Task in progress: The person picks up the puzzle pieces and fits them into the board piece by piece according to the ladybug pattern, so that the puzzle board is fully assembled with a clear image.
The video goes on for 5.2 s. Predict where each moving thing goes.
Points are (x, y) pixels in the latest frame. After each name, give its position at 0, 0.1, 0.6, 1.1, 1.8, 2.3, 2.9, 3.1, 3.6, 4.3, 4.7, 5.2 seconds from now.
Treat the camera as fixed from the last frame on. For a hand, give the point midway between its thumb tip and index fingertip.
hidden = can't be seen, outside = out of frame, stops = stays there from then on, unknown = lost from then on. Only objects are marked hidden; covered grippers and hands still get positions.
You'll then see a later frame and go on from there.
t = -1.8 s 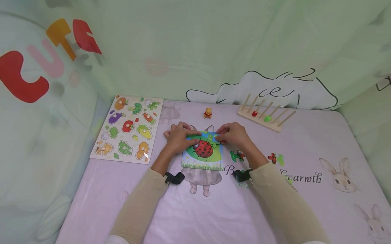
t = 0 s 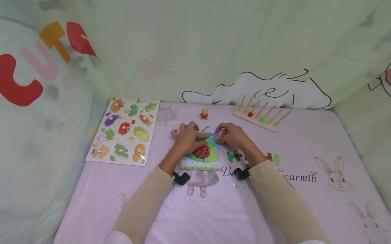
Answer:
green puzzle piece with ladybug head: (233, 157) (233, 157) (233, 157) (233, 157) (233, 157) (233, 157) (233, 157) (233, 157) (233, 156) (231, 154) (222, 151) (210, 146)
left hand: (217, 138) (218, 138) (218, 139) (218, 139) (207, 141) (201, 145) (200, 148) stops
right hand: (225, 137) (225, 137) (224, 137) (224, 138) (224, 138) (224, 137) (229, 139) (236, 147) (243, 156) (242, 152) (234, 146) (221, 143)

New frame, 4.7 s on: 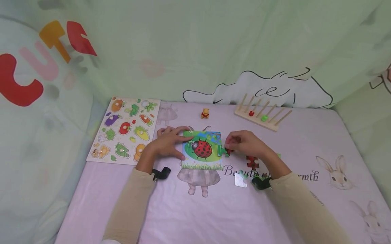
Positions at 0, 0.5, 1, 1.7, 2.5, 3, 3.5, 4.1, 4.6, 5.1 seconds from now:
green puzzle piece with ladybug head: (224, 150) (211, 146) (201, 146) (194, 147) stops
right hand: (235, 146) (223, 142) (214, 143) (208, 145) (205, 146) (206, 145) (206, 141) stops

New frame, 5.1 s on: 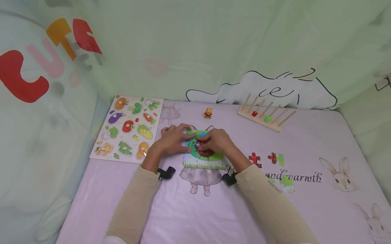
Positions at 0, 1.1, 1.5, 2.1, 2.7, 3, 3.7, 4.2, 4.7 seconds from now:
red black-spotted puzzle piece: (255, 159) (255, 159) (255, 159) (255, 159) (255, 161) (255, 161) (253, 160) (243, 155) (228, 151)
right hand: (206, 142) (213, 143) (233, 143) (259, 153) (263, 158) (262, 158) (261, 155) (250, 147) (235, 144)

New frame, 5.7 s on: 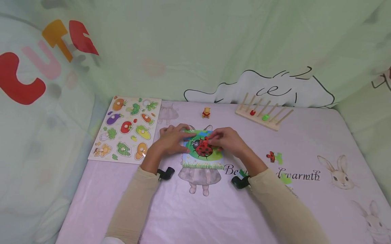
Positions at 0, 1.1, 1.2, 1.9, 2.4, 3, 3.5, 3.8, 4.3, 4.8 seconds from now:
right hand: (217, 141) (215, 143) (215, 142) (216, 144) (216, 145) (215, 143) (219, 142) (233, 141) (265, 147) (281, 155)

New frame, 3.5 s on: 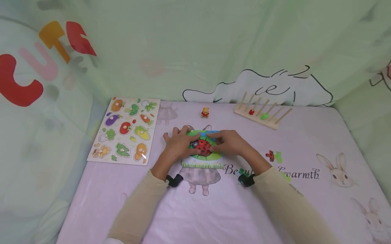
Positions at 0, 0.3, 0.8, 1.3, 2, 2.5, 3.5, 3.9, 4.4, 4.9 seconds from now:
red and light green puzzle piece: (274, 157) (274, 157) (274, 157) (274, 157) (275, 156) (266, 155) (238, 150) (229, 150) (218, 150) (213, 147)
right hand: (218, 142) (232, 141) (264, 146) (280, 154) (281, 157) (273, 153) (250, 149) (240, 147) (231, 146) (227, 146)

